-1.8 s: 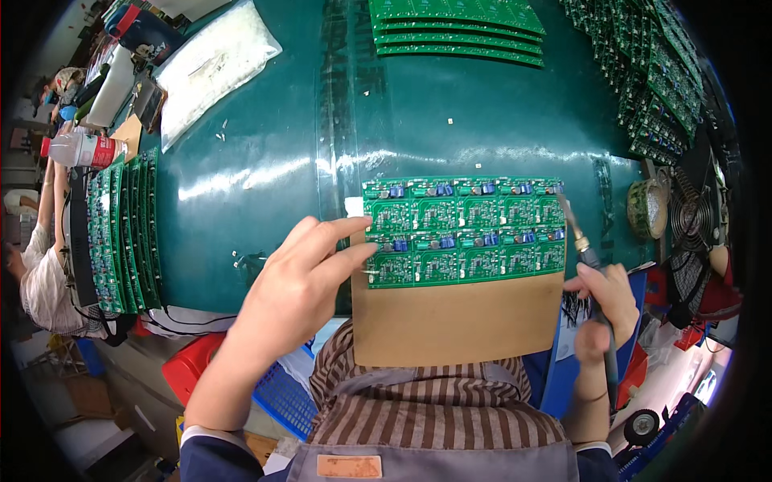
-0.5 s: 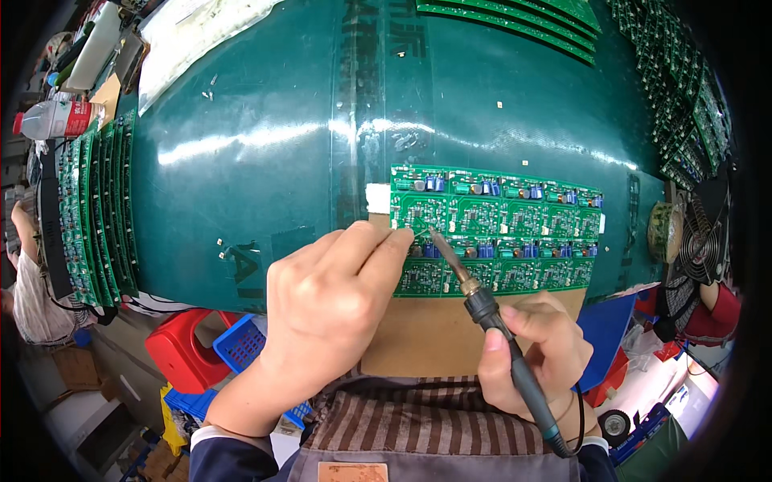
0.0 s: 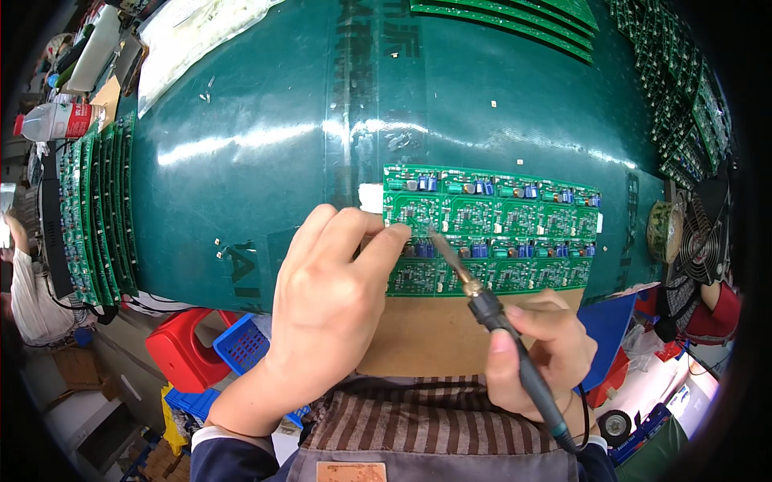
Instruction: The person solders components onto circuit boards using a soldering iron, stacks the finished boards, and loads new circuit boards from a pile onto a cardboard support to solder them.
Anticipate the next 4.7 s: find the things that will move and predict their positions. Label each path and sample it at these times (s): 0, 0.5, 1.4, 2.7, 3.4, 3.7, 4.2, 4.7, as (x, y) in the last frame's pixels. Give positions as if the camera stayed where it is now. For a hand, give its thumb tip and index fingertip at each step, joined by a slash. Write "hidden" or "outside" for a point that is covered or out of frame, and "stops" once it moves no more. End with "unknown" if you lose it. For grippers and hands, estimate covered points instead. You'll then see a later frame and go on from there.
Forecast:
soldering iron: (498, 328) (536, 322) (570, 320) (598, 311) (616, 306) (630, 312) (640, 310) (599, 344)
thin solder wire: hidden hidden (361, 325) (422, 314) (465, 302) (463, 312) (469, 322) (463, 328)
left hand: (377, 248)/(398, 230) (430, 254)/(444, 245) (479, 258)/(492, 250) (516, 259)/(539, 243) (548, 254)/(569, 241) (545, 253)/(567, 242) (538, 299)/(560, 288) (538, 294)/(560, 287)
right hand: (488, 332)/(514, 312) (525, 328)/(551, 314) (561, 325)/(583, 314) (591, 319)/(607, 309) (611, 311)/(625, 301) (632, 321)/(643, 312) (638, 325)/(649, 317) (592, 351)/(610, 339)

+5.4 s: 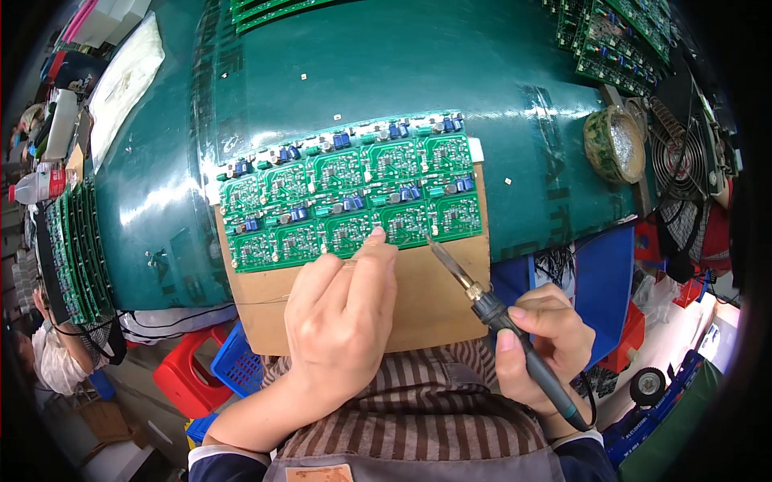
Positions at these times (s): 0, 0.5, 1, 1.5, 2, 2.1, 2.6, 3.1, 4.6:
soldering iron: (499, 321) (486, 330) (442, 334) (440, 338) (376, 336) (376, 335) (373, 342) (358, 350) (596, 240)
thin solder wire: (275, 301) (267, 306) (251, 307) (238, 307) (272, 280) hidden hidden hidden hidden
left hand: (376, 261)/(383, 252) (375, 267)/(388, 255) (337, 273)/(341, 261) (325, 284)/(326, 276) (299, 282)/(296, 269) (299, 281)/(295, 268) (305, 285)/(302, 268) (243, 294)/(240, 269) (234, 292)/(233, 260)
right hand: (496, 332)/(515, 315) (482, 337)/(500, 322) (438, 345)/(453, 327) (433, 350)/(449, 334) (377, 347)/(385, 328) (376, 347)/(383, 328) (373, 353)/(379, 338) (360, 361)/(365, 346) (593, 251)/(604, 243)

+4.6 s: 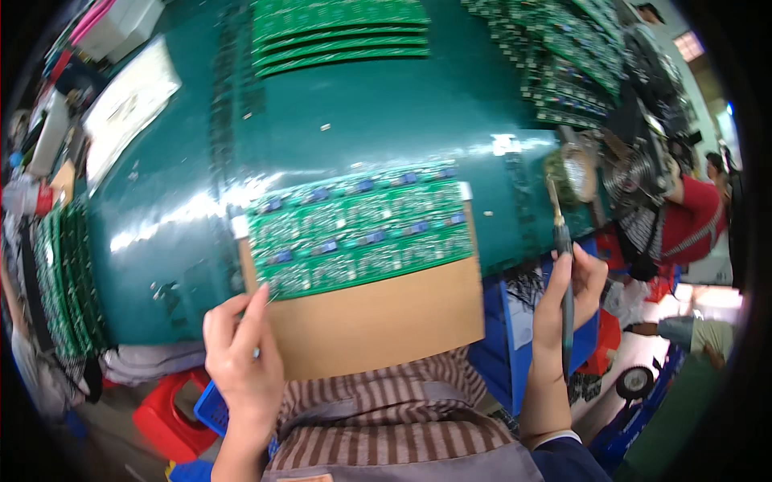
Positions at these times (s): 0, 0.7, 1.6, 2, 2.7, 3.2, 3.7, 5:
soldering iron: (563, 251) (365, 350) (570, 277) (374, 198) (612, 6) (615, 19) (510, 5) (457, 8)
brown cardboard support: (368, 307) (368, 307) (368, 307) (368, 307) (365, 270) (328, 188) outside outside
green circuit board panel: (359, 229) (359, 229) (359, 229) (341, 240) outside (592, 11) stops
thin solder wire: hidden (271, 310) (244, 283) hidden hidden hidden hidden (227, 85)
left hand: (260, 319)/(263, 287) (283, 314)/(291, 291) (267, 295)/(245, 270) (276, 333)/(250, 296) (254, 349)/(268, 307) (259, 215)/(242, 199) (213, 70)/(227, 65) (274, 19)/(262, 23)
right hand: (562, 259)/(570, 251) (367, 359)/(371, 341) (542, 227)/(559, 210) (387, 297)/(373, 212) (606, 40)/outside (606, 50)/(611, 15) (452, 27)/(494, 10) (416, 7)/(441, 0)

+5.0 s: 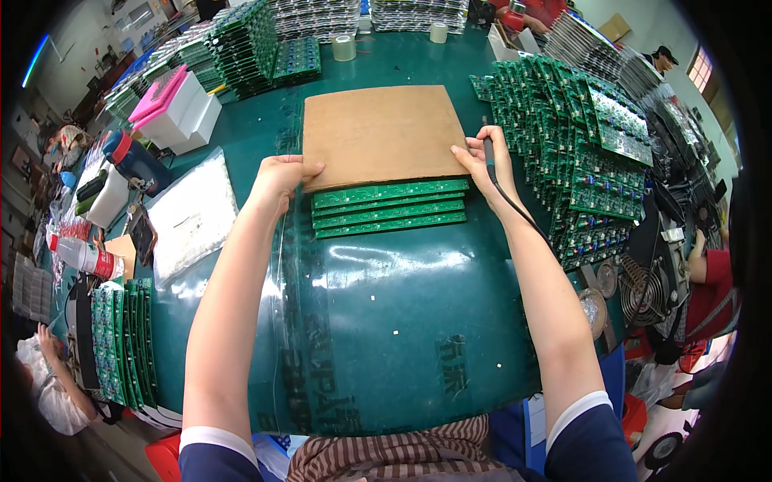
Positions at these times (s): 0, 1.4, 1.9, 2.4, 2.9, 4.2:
soldering iron: (489, 147) (496, 384) (508, 383) (388, 449) (374, 457) (407, 456)
brown cardboard support: (384, 135) (394, 425) (398, 423) stops
left hand: (323, 163)/(312, 160) (299, 438)/(308, 419) (300, 446)/(307, 411) (311, 410)/(313, 406) (318, 417)/(317, 414) (345, 421)/(354, 411)
right hand: (451, 149)/(474, 138) (477, 405)/(488, 406) (506, 418)/(508, 409) (388, 460)/(392, 443) (376, 460)/(379, 451) (404, 462)/(411, 452)

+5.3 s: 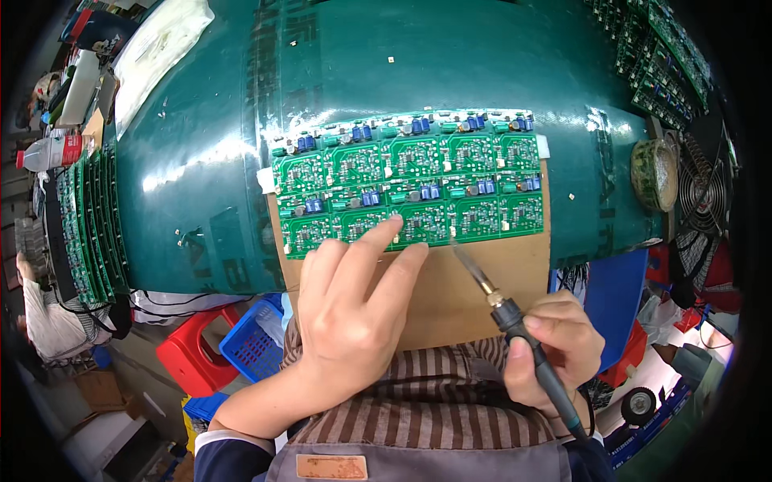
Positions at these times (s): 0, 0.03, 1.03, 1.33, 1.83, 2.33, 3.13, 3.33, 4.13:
soldering iron: (516, 328) (521, 325) (558, 317) (583, 310) (575, 308) (668, 241) (592, 249) (592, 250) (549, 252)
thin solder wire: hidden hidden (328, 279) (376, 274) (362, 290) (371, 263) (361, 256) (363, 243) hidden
left hand: (396, 264)/(415, 249) (403, 264)/(421, 248) (436, 266)/(460, 244) (482, 257)/(504, 240) (480, 256)/(507, 234) (487, 245)/(504, 226) (490, 195)/(503, 176) (484, 193)/(501, 175) (442, 204)/(457, 178)
right hand: (504, 340)/(531, 323) (510, 338)/(537, 321) (545, 330)/(569, 310) (575, 320)/(596, 301) (567, 318)/(587, 303) (670, 251)/(677, 243) (583, 261)/(602, 238) (582, 263)/(601, 241) (544, 268)/(562, 245)

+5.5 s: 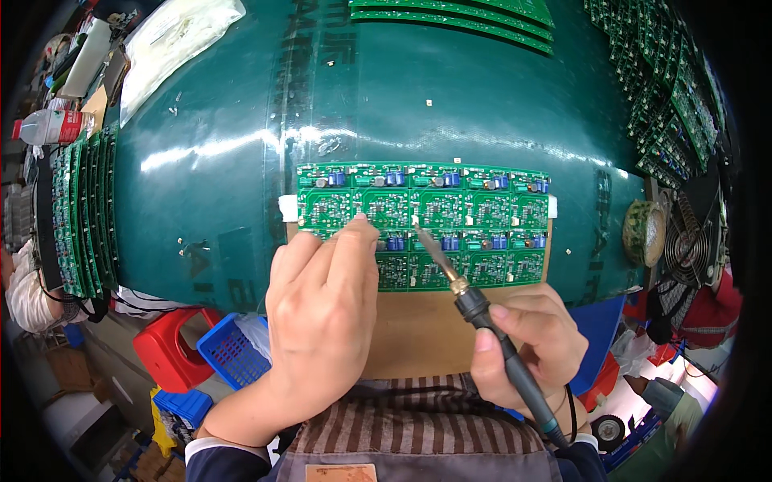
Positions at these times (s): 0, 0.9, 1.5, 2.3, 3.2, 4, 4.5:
soldering iron: (482, 319) (429, 320) (392, 315) (616, 296) (558, 310) (461, 211) (583, 209)
green circuit board panel: (425, 227) (425, 227) (425, 227) (425, 227) (425, 227) (405, 240) (536, 222)
left hand: (362, 254)/(370, 237) (317, 252)/(317, 236) (317, 259)/(316, 235) (365, 252)/(364, 246) (345, 256)/(348, 244) (326, 317)/(277, 257) (344, 412)/(308, 280)
right hand: (477, 331)/(495, 313) (424, 334)/(440, 312) (388, 327)/(400, 308) (615, 320)/(624, 309) (561, 335)/(580, 313) (436, 331)/(457, 256) (544, 309)/(600, 273)

